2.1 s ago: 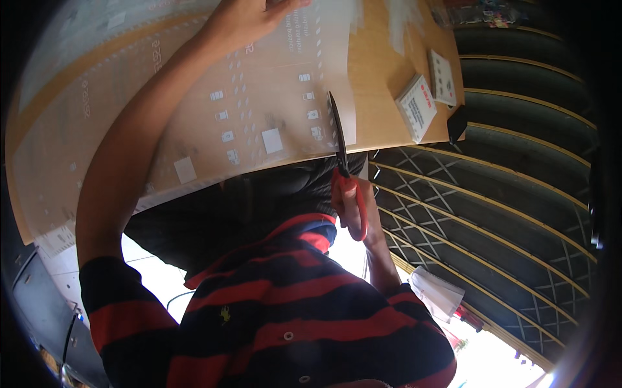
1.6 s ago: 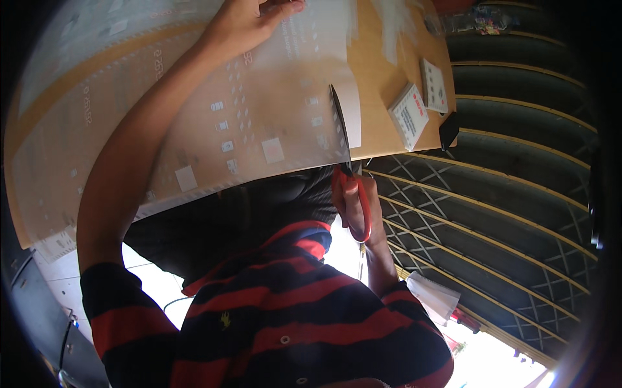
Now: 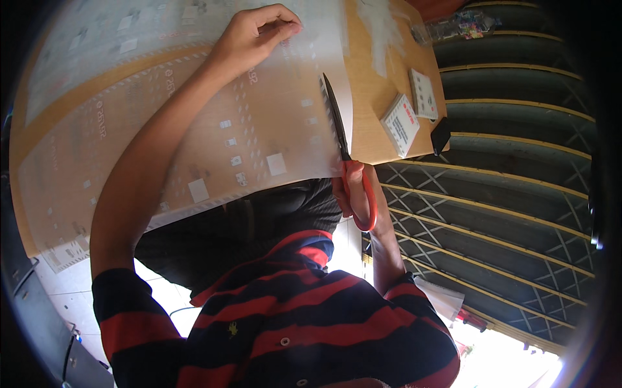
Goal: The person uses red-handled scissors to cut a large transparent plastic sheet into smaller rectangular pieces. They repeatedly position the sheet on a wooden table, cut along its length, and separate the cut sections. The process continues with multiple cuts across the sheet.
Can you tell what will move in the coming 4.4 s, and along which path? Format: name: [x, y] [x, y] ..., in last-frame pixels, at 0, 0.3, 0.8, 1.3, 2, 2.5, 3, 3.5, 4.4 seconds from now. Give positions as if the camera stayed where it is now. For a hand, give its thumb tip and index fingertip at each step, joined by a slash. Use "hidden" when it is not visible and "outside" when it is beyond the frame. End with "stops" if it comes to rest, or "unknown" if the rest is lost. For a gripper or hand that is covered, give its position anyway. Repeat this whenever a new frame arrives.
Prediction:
red-handled scissors: [347, 159] [349, 156] [349, 147] [349, 141] [350, 129] [343, 121] [336, 108] [335, 97] [329, 101]
large printed plastic sheet: [199, 141] [198, 139] [197, 139] [197, 139] [199, 138] [196, 139] [193, 140] [197, 142] [175, 135]
left hand: [295, 29]/[293, 31] [300, 29]/[299, 31] [299, 27]/[297, 30] [304, 40]/[294, 39] [304, 41]/[295, 39] [303, 44]/[295, 41] [304, 46]/[294, 45] [304, 48]/[294, 46] [263, 39]/[248, 36]
right hand: [361, 163]/[343, 191] [360, 158]/[346, 193] [357, 147]/[342, 180] [354, 140]/[344, 178] [351, 127]/[348, 167] [345, 118]/[345, 159] [344, 107]/[343, 151] [340, 92]/[340, 138] [319, 124]/[324, 121]

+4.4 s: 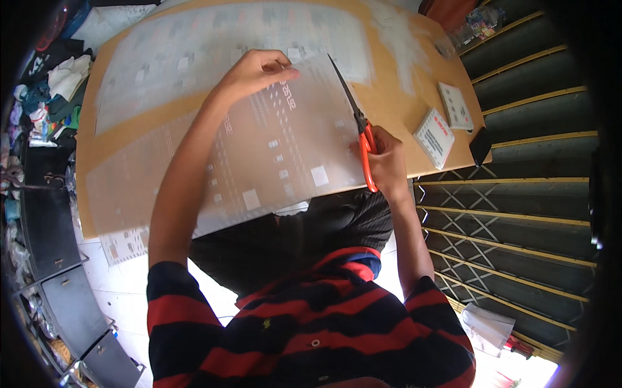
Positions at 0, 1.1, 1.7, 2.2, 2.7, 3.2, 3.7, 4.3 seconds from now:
red-handled scissors: [361, 122] [359, 251] [350, 232] [350, 229] [349, 220] [342, 206] [342, 205] [345, 195]
large printed plastic sheet: [233, 155] [258, 172] stops
right hand: [355, 143]/[359, 141] [366, 265]/[354, 271] [347, 247]/[350, 254] [348, 243]/[351, 253] [343, 230]/[355, 246] [337, 213]/[349, 236] [340, 209]/[349, 238] [341, 198]/[350, 228]

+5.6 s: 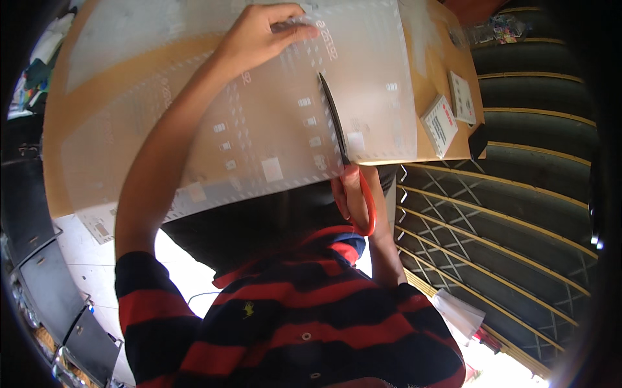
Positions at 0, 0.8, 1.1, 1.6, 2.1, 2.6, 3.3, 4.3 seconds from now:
red-handled scissors: [346, 162] [360, 189] [369, 194] [367, 188] [368, 182] [367, 175] [369, 162] [374, 152]
large printed plastic sheet: [248, 126] [295, 149] [302, 155] [300, 151] [299, 148] [298, 145] [291, 147] [280, 145]
left hand: [315, 35]/[306, 32] [327, 90]/[310, 86] [338, 100]/[318, 90] [342, 99]/[322, 89] [337, 98]/[326, 90] [324, 100]/[315, 96] [325, 99]/[319, 93] [327, 96]/[322, 94]
right hand: [352, 166]/[340, 194] [360, 207]/[354, 210] [374, 215]/[371, 213] [374, 209]/[368, 211] [375, 200]/[371, 211] [374, 191]/[371, 201] [371, 179]/[375, 190] [388, 171]/[382, 185]

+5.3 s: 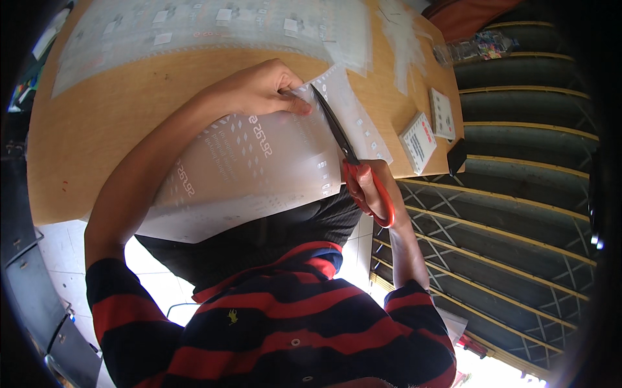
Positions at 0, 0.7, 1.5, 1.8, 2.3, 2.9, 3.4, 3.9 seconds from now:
red-handled scissors: [352, 158] [365, 143] [358, 170] [416, 150] [244, 3] outside [431, 113] [406, 196]
large printed plastic sheet: [253, 163] [239, 168] [226, 155] [236, 156] [229, 162] [230, 160] [163, 85] [189, 77]
printed rectangular plastic piece: hidden [349, 113] [348, 116] [354, 111] outside [216, 20] [351, 72] [332, 171]
left hand: [310, 115]/[303, 112] [305, 111]/[288, 108] [286, 96]/[273, 95] [288, 97]/[264, 95] [292, 105]/[261, 94] [290, 102]/[263, 96] outside [102, 28]/[88, 19]
right hand: [368, 168]/[363, 193] [356, 152]/[359, 179] [350, 186]/[369, 169] [395, 150]/[400, 154] [258, 18]/[259, 8] [275, 8]/outside [405, 104]/[410, 103] [376, 193]/[394, 203]

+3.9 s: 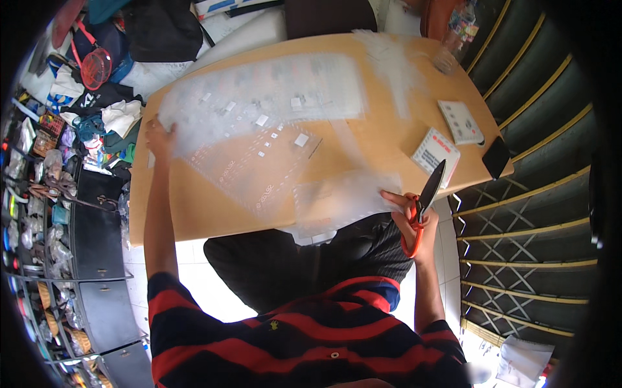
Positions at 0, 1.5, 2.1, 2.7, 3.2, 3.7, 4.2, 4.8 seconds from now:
red-handled scissors: [421, 209] [458, 238] [446, 224] [368, 244] [342, 242] [351, 239] stops
large printed plastic sheet: [248, 155] [232, 169] stops
narrow plastic offcut strip: [347, 143] [397, 97] hidden hidden hidden hidden hidden hidden
printed rectangular plastic piece: [345, 202] [405, 222] [375, 223] [295, 165] [313, 170] [311, 169] [315, 177] [313, 176]
left hand: [172, 124]/[158, 118] [397, 92]/[395, 70] [363, 189]/[366, 178] [299, 139]/[297, 141] [309, 143]/[301, 137] [305, 136]/[305, 129] [311, 147]/[305, 144] [308, 145]/[304, 141]
right hand: [391, 213]/[409, 218] [432, 243]/[439, 241] [410, 239]/[413, 231] [371, 262]/[361, 259] [330, 256]/[346, 261] [341, 251]/[359, 260] [332, 248]/[353, 257] [336, 248]/[357, 259]

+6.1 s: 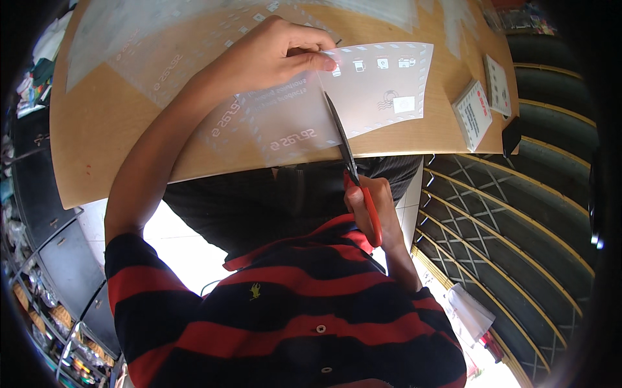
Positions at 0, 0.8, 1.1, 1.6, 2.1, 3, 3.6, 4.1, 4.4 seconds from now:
red-handled scissors: [353, 175] [350, 171] [348, 170] [350, 168] [348, 164] [413, 190] [415, 187] [385, 196] [392, 198]
printed rectangular plastic piece: [332, 102] [337, 108] [335, 113] [317, 123] [295, 132] [365, 103] [206, 78] [313, 79] [344, 87]
small square plastic piece: hidden hidden hidden hidden [371, 105] [391, 109] [237, 99] [327, 115] [357, 121]
left hand: [332, 70]/[332, 62] [334, 76]/[331, 71] [332, 79]/[331, 73] [315, 85]/[306, 84] [314, 89]/[303, 87] [362, 172]/[388, 129] [178, 109]/[173, 92] [279, 97]/[263, 76] [316, 95]/[299, 75]
right hand: [341, 192]/[356, 200] [337, 188]/[349, 199] [333, 184]/[350, 200] [341, 180]/[350, 198] [339, 172]/[347, 198] [419, 201]/[380, 212] [413, 193]/[380, 208] [384, 223]/[369, 213] [396, 227]/[377, 213]

